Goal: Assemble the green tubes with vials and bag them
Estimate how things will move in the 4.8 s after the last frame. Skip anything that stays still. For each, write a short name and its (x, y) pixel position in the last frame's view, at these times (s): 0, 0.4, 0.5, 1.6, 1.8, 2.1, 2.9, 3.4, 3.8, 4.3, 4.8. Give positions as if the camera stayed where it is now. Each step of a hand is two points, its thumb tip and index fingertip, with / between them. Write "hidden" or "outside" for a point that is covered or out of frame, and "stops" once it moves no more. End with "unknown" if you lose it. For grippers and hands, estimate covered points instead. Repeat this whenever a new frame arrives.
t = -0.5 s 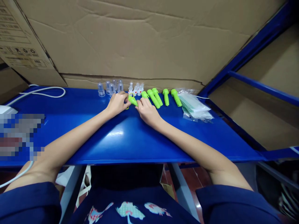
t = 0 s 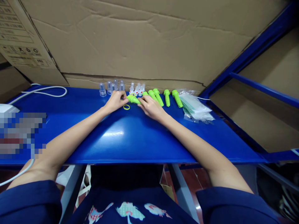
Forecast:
green plastic tube: (134, 100) (136, 99) (136, 100) (165, 95) (164, 99) stops
green plastic tube: (177, 98) (177, 98) (177, 98) (177, 98) (177, 98) (177, 96) (137, 101) (140, 103) (137, 100) (132, 99) (138, 95)
yellow-green ring: hidden hidden hidden hidden hidden hidden (127, 104) (132, 104) (125, 99) (123, 96) (124, 95)
left hand: (126, 99)/(125, 101) (126, 99)/(126, 100) (124, 98)/(123, 99) (126, 105)/(128, 105) (126, 103)/(128, 100) (126, 101)/(126, 101) (134, 106)/(133, 98) (129, 104)/(133, 102) (127, 102)/(126, 99) (123, 99)/(122, 100) (124, 96)/(123, 98)
right hand: (138, 105)/(135, 101) (142, 103)/(137, 100) (143, 102)/(138, 100) (164, 97)/(167, 94) (165, 95)/(167, 93) (175, 98)/(180, 94) (143, 105)/(138, 102) (144, 103)/(140, 102) (140, 104)/(137, 99) (134, 107)/(130, 101) (144, 99)/(137, 94)

